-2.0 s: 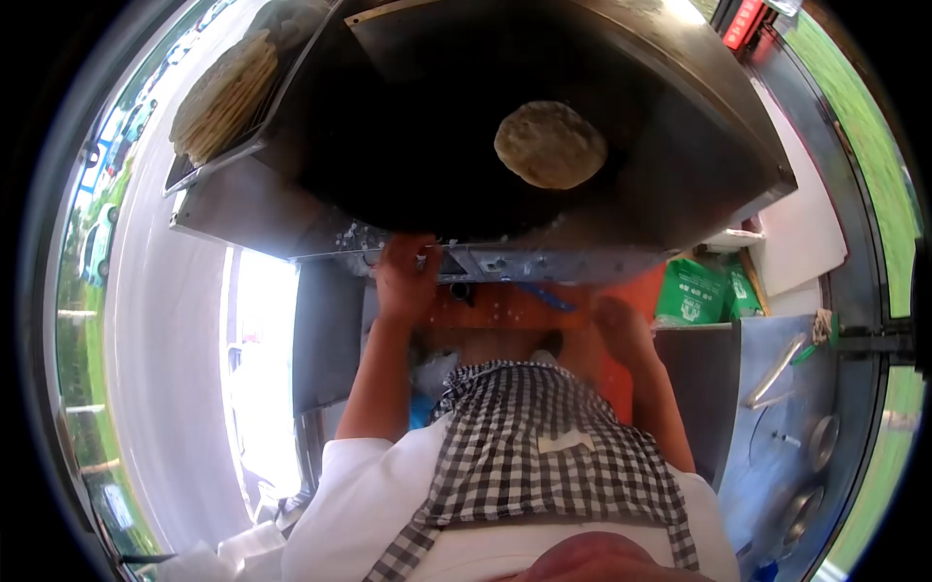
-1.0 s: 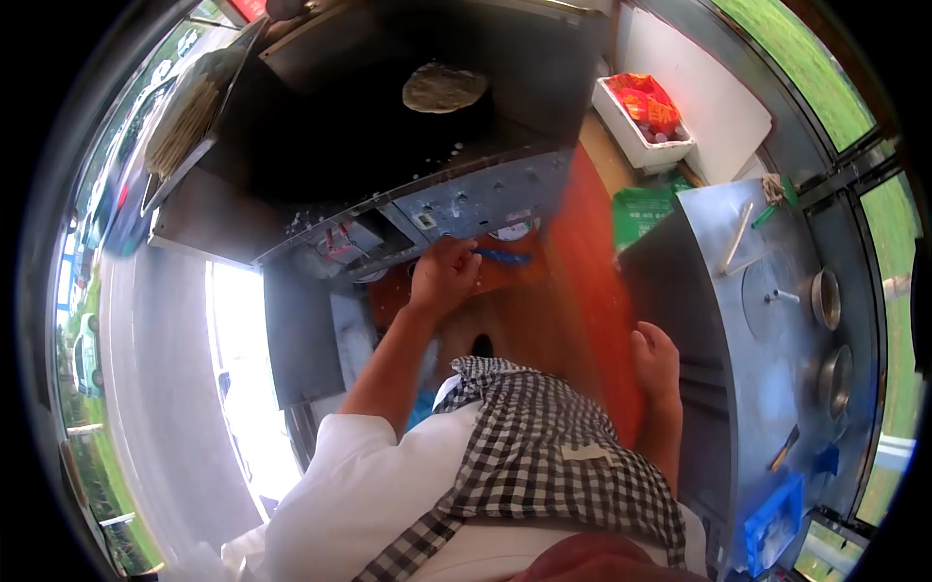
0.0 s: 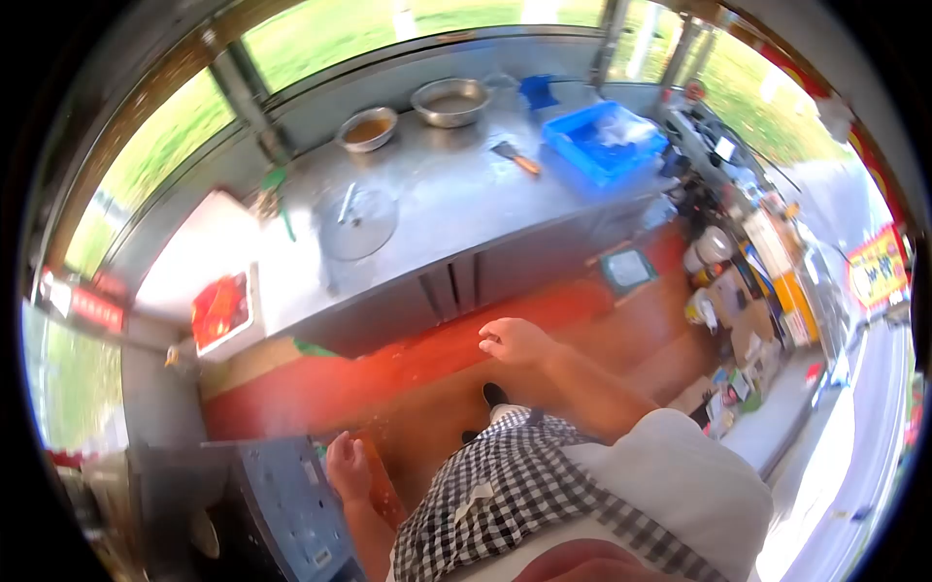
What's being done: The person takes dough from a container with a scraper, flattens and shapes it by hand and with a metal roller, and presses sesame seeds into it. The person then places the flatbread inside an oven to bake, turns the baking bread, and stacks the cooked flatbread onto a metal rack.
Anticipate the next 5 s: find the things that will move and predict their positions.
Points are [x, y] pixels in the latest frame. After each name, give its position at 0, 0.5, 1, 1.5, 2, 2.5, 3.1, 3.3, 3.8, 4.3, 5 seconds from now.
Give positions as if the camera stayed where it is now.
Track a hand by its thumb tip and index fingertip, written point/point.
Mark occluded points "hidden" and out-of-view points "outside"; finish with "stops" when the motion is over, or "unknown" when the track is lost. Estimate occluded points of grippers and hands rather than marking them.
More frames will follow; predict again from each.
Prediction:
wooden-handled metal scraper: [515, 157] [515, 157] [515, 157] [515, 157] [515, 157] [509, 163] [507, 174] [508, 171] [508, 148] [559, 120] [564, 140]
left hand: [356, 443]/[347, 435] [394, 358]/[387, 348] [474, 280]/[468, 268] [467, 235]/[461, 227] [444, 188]/[440, 180] [471, 171]/[463, 166] [472, 180]/[462, 178] [465, 182]/[455, 180] [448, 194]/[438, 194] [505, 154]/[497, 152] [548, 143]/[538, 149]
right hand: [485, 345]/[486, 336] [574, 308]/[574, 304] [624, 259]/[623, 259] [598, 222]/[599, 222] [554, 171]/[556, 170] [542, 157]/[541, 155] [522, 171]/[524, 161] [523, 168]/[525, 161] [522, 136]/[521, 136] [579, 103]/[576, 101] [581, 108]/[575, 107]

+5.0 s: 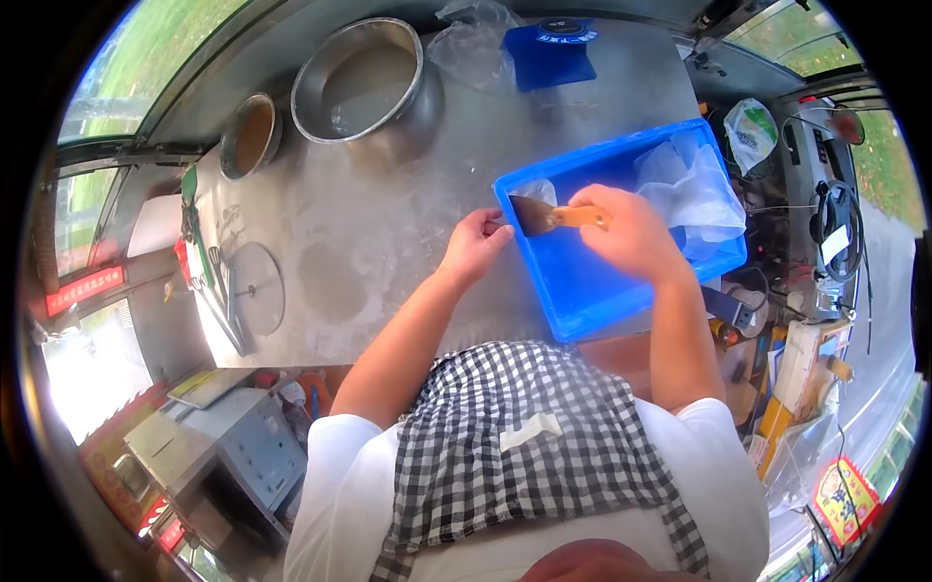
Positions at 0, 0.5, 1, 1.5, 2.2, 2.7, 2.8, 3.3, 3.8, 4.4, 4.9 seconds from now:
wooden-handled metal scraper: [556, 217] [534, 204] [575, 199] [540, 202] [582, 196] [595, 190] [595, 188] [588, 203] [521, 211] [453, 194] [482, 184]
piece of white dough: [537, 195] [537, 195] [537, 195] [537, 195] [537, 195] [537, 195] [537, 195] [540, 200] [470, 196] [367, 222] [337, 95]
left hand: [510, 231]/[500, 217] [518, 230]/[508, 215] [520, 230]/[509, 216] [519, 231]/[508, 216] [521, 230]/[507, 219] [520, 230]/[507, 218] [519, 231]/[507, 219] [515, 230]/[499, 210] [485, 198]/[450, 176] [332, 212]/[359, 196] [325, 72]/[333, 72]
right hand: [588, 226]/[582, 207] [543, 202]/[541, 190] [594, 202]/[590, 191] [535, 204]/[533, 204] [608, 202]/[601, 192] [618, 179]/[614, 174] [620, 174]/[616, 169] [609, 198]/[602, 191] [536, 235]/[532, 209] [435, 225]/[439, 206] [490, 200]/[499, 182]

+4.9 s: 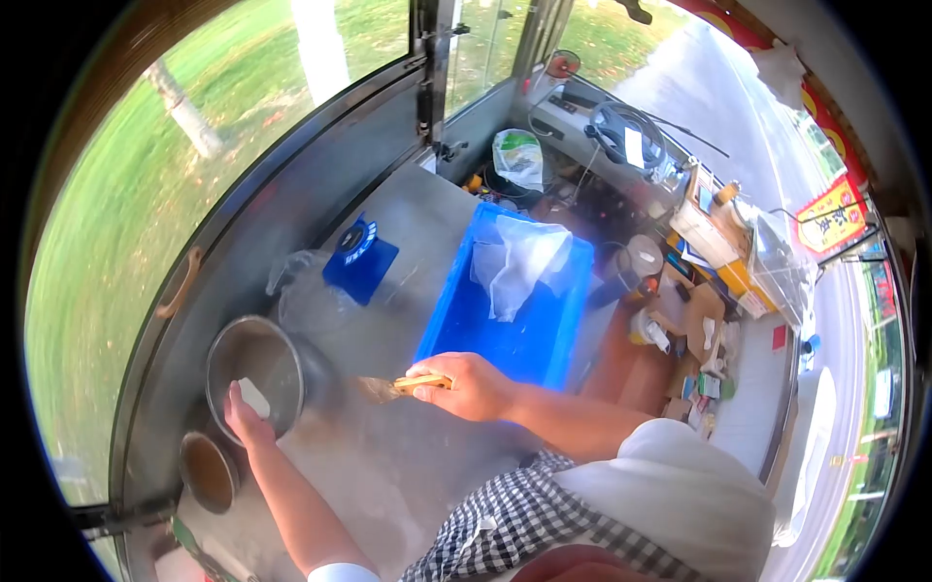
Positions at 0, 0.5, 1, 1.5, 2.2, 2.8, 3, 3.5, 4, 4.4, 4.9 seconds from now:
wooden-handled metal scraper: [402, 386] [405, 351] [384, 361] [384, 366] [369, 415] [359, 462] [357, 467] [352, 485] [373, 456] [356, 496] [356, 496]
piece of white dough: [252, 397] [264, 398] [282, 392] [285, 395] [297, 497] [332, 528] [336, 523] [337, 530] [341, 537] [340, 540] [340, 525]
left hand: [232, 384]/[236, 380] [275, 389]/[252, 385] [289, 386]/[278, 393] [286, 390]/[280, 381] [299, 490]/[285, 485] [343, 510]/[319, 510] [345, 505]/[318, 504] [371, 513]/[342, 500] [350, 520]/[318, 518] [332, 534]/[306, 532] [336, 550]/[314, 547]
right hand: [419, 391]/[413, 377] [423, 363]/[419, 350] [404, 371]/[399, 358] [404, 374]/[399, 361] [396, 407]/[391, 392] [384, 453]/[376, 436] [382, 458]/[374, 443] [368, 475]/[363, 460] [402, 456]/[403, 440] [350, 538]/[324, 523] [356, 550]/[327, 539]

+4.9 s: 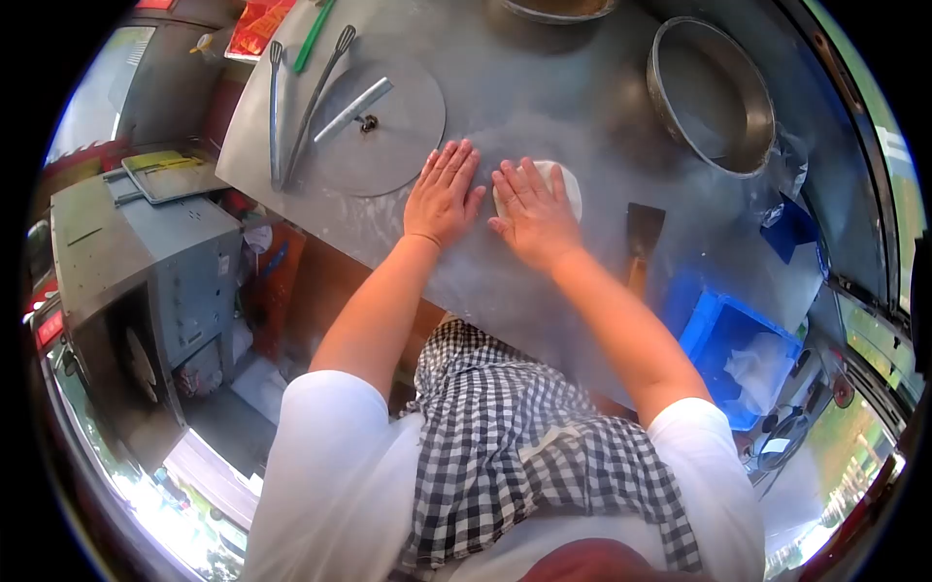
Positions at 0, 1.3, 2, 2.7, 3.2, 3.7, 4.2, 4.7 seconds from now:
left hand: [477, 183]/[473, 147] [475, 188]/[474, 150] [474, 189]/[472, 152] [476, 185]/[473, 150] [474, 179]/[472, 145] [577, 215]/[579, 167] [583, 234]/[598, 192] [573, 274]/[595, 234]
right hand: [493, 218]/[499, 171] outside [581, 18]/[551, 25] [587, 150]/[562, 153] [557, 180]/[532, 184] [639, 226]/[616, 221] [652, 279]/[631, 272] [646, 261]/[625, 254]

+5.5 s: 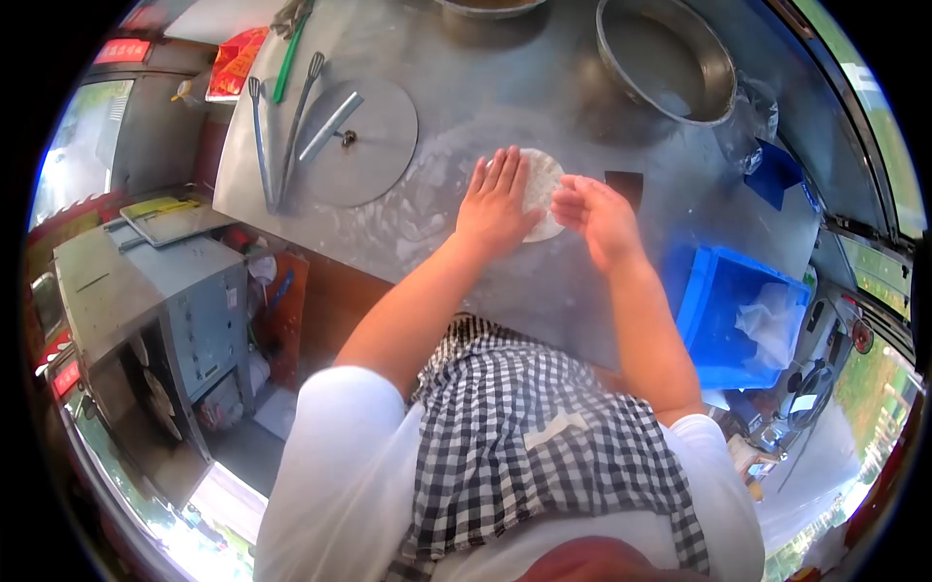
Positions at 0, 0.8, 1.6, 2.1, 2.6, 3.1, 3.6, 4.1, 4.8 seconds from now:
left hand: [539, 205]/[521, 156] [521, 261]/[520, 204] [515, 253]/[506, 198] [529, 261]/[528, 206] [557, 274]/[569, 221] [574, 224]/[580, 173] [568, 212]/[576, 169] [528, 251]/[534, 202] [508, 268]/[523, 234]
right hand: [583, 177]/[564, 179] [542, 149]/[526, 157] [491, 213]/[507, 162] [555, 209]/[574, 174] [592, 220]/[603, 193] [606, 217]/[610, 197] [601, 206]/[605, 189] [578, 165]/[557, 167] [545, 189]/[525, 193]

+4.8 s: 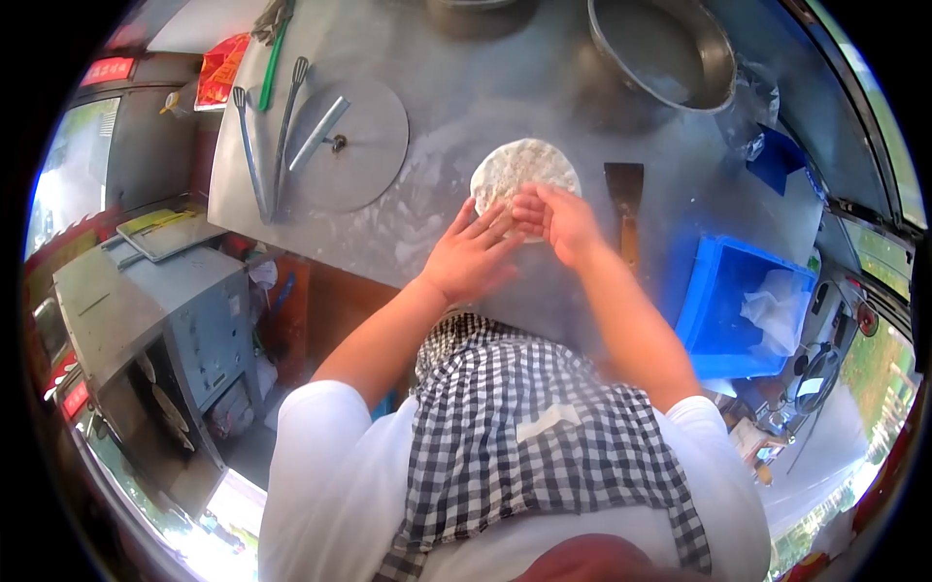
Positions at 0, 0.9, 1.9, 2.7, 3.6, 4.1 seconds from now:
wooden-handled metal scraper: [626, 211] [626, 211] [626, 211] [669, 215] [664, 222] [664, 222]
round metal press with T-handle: [341, 143] [341, 143] [341, 143] [347, 148] [530, 193] [526, 186]
left hand: [508, 269]/[522, 233] [467, 197]/[466, 166] [467, 197]/[466, 169] [333, 147]/[321, 146] [475, 172]/[477, 147] [521, 170]/[512, 125]
right hand: [542, 185]/[522, 190] [644, 57]/[649, 46] [574, 182]/[576, 161] [641, 230]/[656, 204] [593, 207]/[605, 174] [546, 176]/[564, 136]

